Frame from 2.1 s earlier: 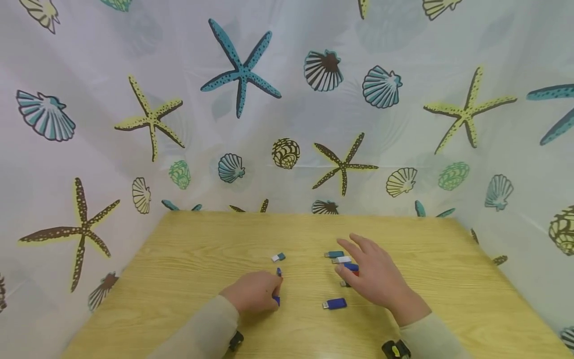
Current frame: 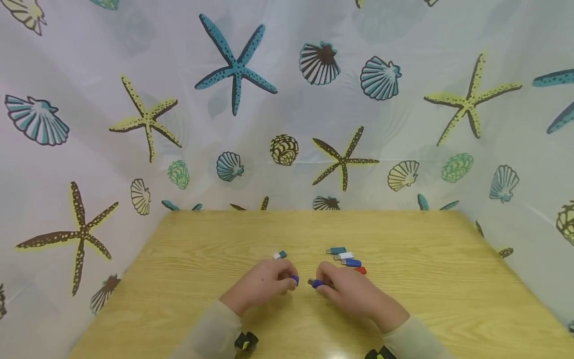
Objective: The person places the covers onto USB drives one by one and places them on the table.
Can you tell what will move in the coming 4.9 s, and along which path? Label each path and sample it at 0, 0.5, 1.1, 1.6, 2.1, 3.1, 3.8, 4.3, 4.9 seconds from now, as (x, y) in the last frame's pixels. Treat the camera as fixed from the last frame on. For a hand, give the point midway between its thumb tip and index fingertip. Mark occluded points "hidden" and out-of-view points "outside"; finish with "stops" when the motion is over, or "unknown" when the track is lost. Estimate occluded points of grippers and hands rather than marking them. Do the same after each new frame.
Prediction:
dark blue USB drive: (317, 283) (314, 285) (315, 286) (313, 287) (315, 287) (315, 294) (328, 302) stops
dark blue USB cap: (295, 279) (299, 282) (302, 283) (304, 285) (305, 285) (307, 293) (320, 303) stops
left hand: (298, 277) (302, 279) (304, 281) (307, 283) (308, 283) (309, 289) (304, 285) (302, 283) (289, 275)
right hand: (317, 280) (314, 282) (314, 282) (312, 282) (312, 283) (313, 289) (327, 295) (327, 292) (326, 285)

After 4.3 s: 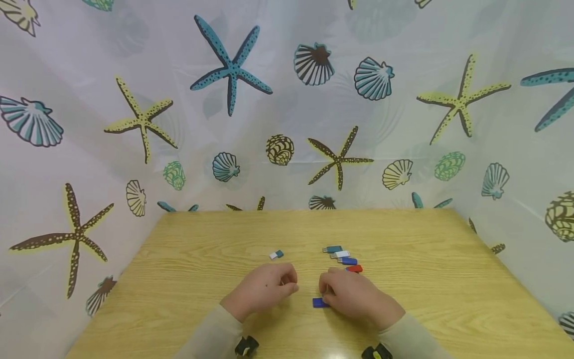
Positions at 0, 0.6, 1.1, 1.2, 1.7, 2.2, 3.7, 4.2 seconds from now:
black USB cap: hidden hidden (276, 286) (276, 286) (277, 288) (281, 282) (282, 265) (283, 266)
left hand: (299, 281) (286, 274) (279, 277) (280, 278) (278, 284) (283, 277) (287, 262) (288, 264)
right hand: (323, 291) (322, 284) (324, 280) (324, 279) (325, 278) (326, 276) (352, 273) (352, 273)

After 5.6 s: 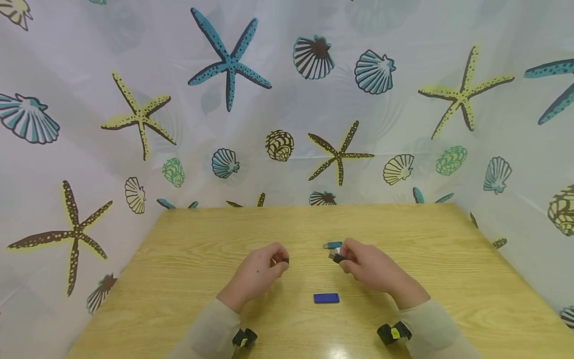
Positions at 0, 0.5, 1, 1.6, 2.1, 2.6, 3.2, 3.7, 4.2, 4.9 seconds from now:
black USB drive: (338, 258) (326, 261) (319, 267) (316, 272) (314, 274) stops
black USB cap: (285, 261) (291, 263) (296, 267) (301, 271) (303, 273) stops
left hand: (290, 258) (295, 260) (299, 264) (303, 267) (306, 269) stops
right hand: (340, 258) (328, 258) (321, 264) (318, 268) stops

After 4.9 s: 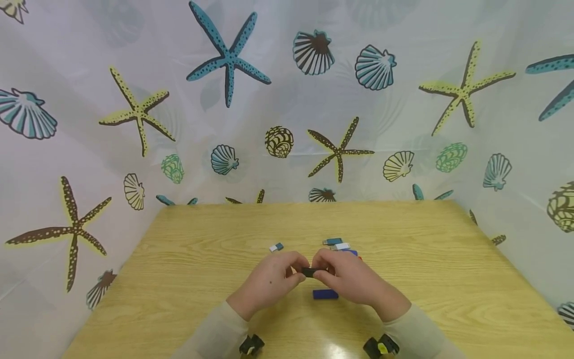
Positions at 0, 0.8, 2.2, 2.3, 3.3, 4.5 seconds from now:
black USB drive: (312, 273) (326, 277) (330, 281) stops
black USB cap: (305, 271) (319, 278) (320, 283) stops
left hand: (308, 268) (305, 265) (289, 254) (287, 254) (280, 264) (282, 259)
right hand: (314, 267) (326, 271) (328, 266) (328, 266) (335, 259) (338, 257)

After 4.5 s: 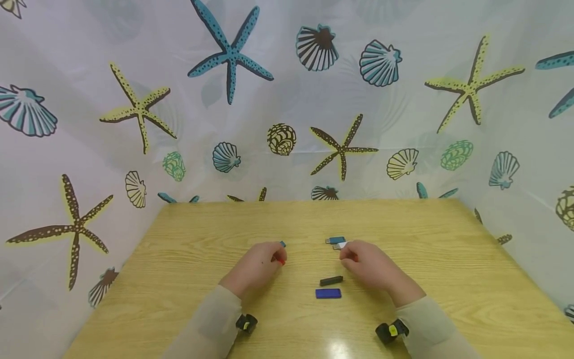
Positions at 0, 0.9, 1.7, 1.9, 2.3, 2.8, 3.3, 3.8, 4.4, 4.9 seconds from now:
red USB drive: hidden (356, 259) (356, 261) (356, 262) (353, 256) (338, 255) (326, 258) (318, 264) stops
red USB cap: (281, 262) (281, 253) (283, 252) (283, 253) (287, 251) (292, 255) (296, 258) (300, 263) (304, 263) (304, 260)
left hand: (285, 258) (285, 251) (286, 251) (286, 251) (290, 250) (295, 252) (299, 254) (301, 259) (306, 259) (305, 256)
right hand: (341, 256) (349, 254) (355, 260) (356, 261) (351, 254) (338, 251) (326, 254) (320, 261) (319, 261) (315, 256)

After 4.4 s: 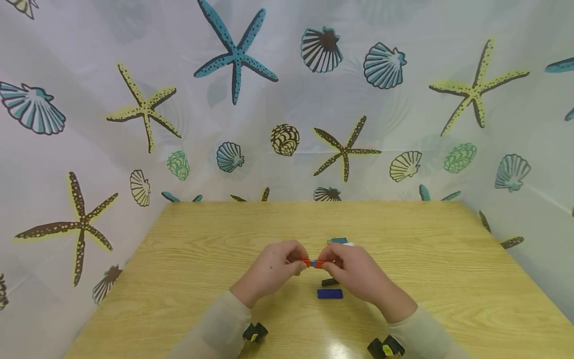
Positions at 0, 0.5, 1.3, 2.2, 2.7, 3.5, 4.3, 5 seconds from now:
red USB drive: (319, 263) (317, 260) (311, 267) (313, 263) (323, 259) (333, 268) (339, 276) (339, 276)
red USB cap: (307, 262) (306, 259) (303, 266) (304, 263) (314, 257) (325, 268) (329, 276) (329, 276)
left hand: (308, 259) (308, 255) (304, 262) (308, 259) (304, 256) (298, 254) (286, 249) (284, 252)
right hand: (321, 260) (318, 256) (311, 264) (315, 259) (324, 255) (333, 262) stops

